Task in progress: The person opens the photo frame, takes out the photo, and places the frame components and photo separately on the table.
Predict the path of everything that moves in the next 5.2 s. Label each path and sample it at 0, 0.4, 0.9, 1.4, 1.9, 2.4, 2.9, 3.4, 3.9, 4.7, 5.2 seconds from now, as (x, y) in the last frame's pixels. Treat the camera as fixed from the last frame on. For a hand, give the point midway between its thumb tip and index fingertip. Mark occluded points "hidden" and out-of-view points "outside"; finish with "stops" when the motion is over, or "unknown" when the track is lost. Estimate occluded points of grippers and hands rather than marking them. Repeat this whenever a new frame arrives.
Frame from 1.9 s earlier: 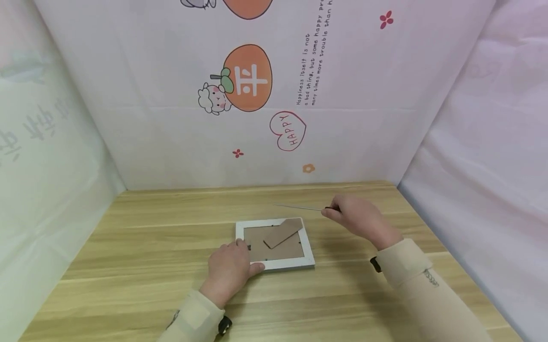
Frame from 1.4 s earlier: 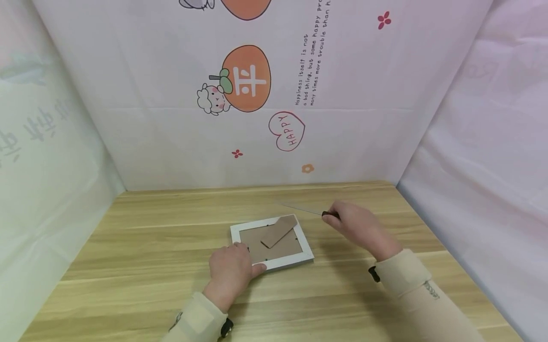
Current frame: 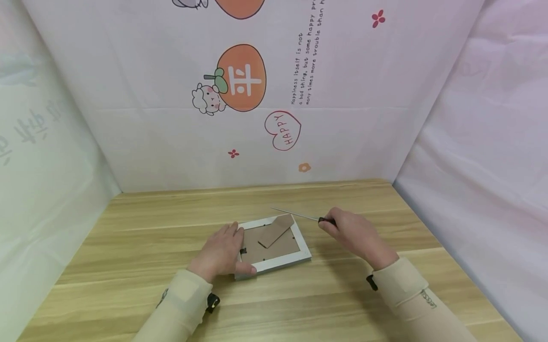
left hand: (254, 250) (254, 252) (252, 258) (252, 261) (252, 264) (252, 274) (250, 280) (253, 281) (256, 281) (260, 261) (258, 263)

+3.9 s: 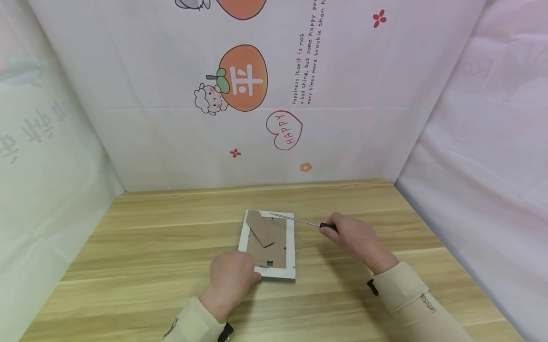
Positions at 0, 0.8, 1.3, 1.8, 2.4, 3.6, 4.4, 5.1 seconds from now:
left hand: (257, 279) (261, 260) stops
right hand: (330, 233) (328, 233) (328, 234) (327, 234) (323, 234) (323, 233) (322, 218) (323, 222)

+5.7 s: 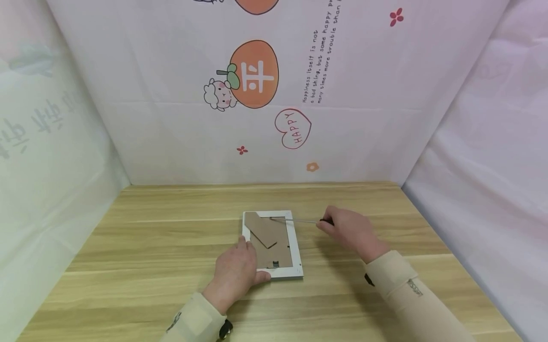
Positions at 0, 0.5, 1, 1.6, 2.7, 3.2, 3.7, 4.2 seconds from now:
black-handled screwdriver: (316, 222) (315, 216) (311, 209) (314, 212) (311, 222) (303, 211) (299, 199) (300, 196)
right hand: (328, 226) (327, 218) (325, 208) (329, 215) (324, 226) (318, 214) (313, 198) (313, 195)

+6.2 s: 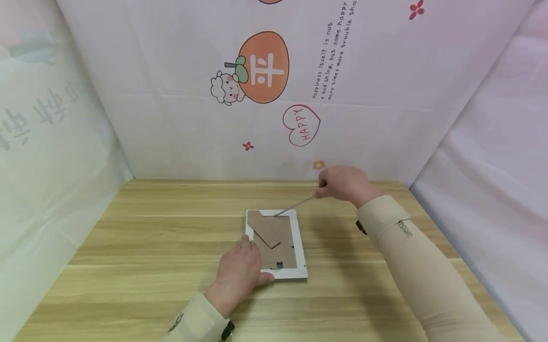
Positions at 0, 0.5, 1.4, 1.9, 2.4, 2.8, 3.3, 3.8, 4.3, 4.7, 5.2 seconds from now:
black-handled screwdriver: (312, 198) (311, 194) (314, 200) (314, 199) (315, 199) (318, 203) (327, 204) (329, 210) (328, 211) (327, 215) (326, 218)
left hand: (267, 262) (267, 262) (267, 263) (267, 263) (268, 263) (269, 264) (270, 266) (272, 275) (257, 256) (263, 239) (268, 241)
right hand: (326, 196) (324, 192) (329, 202) (329, 200) (329, 197) (333, 205) (346, 211) (347, 217) (345, 219) (345, 222) (344, 223)

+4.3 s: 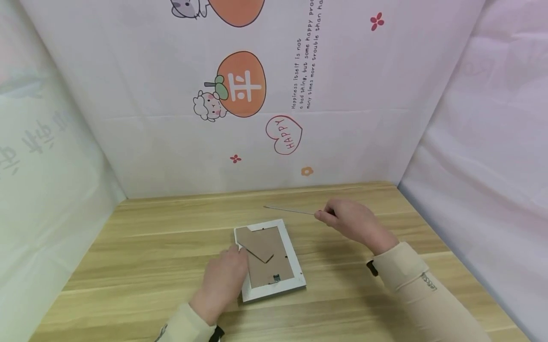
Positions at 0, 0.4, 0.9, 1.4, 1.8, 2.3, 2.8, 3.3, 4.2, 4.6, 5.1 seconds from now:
black-handled screwdriver: (312, 214) (311, 218) (311, 220) (312, 222) (314, 225) (315, 226) (315, 230) (317, 232) (317, 234) (319, 235) (321, 238)
left hand: (246, 262) (252, 246) (257, 248) (257, 254) (257, 257) (253, 265) (251, 269) (256, 271) (257, 277) (257, 276) (263, 279)
right hand: (329, 220) (329, 223) (327, 225) (327, 227) (329, 230) (330, 233) (332, 235) (333, 238) (332, 240) stops

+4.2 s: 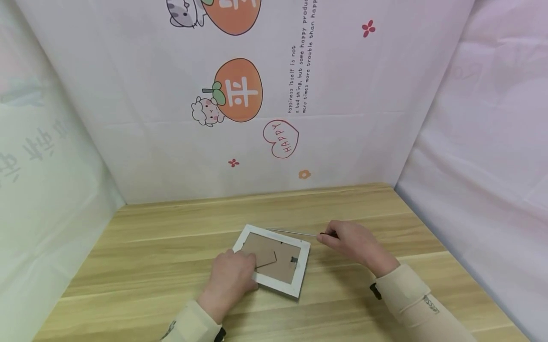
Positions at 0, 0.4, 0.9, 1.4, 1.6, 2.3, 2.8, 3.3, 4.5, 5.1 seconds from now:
black-handled screwdriver: (314, 236) (316, 237) (318, 239) (320, 244) (320, 245) (320, 245) (318, 238) (318, 239) (314, 234) (310, 220)
right hand: (329, 241) (329, 242) (330, 245) (332, 247) (333, 249) (334, 251) (331, 241) (328, 243) (326, 236) (321, 219)

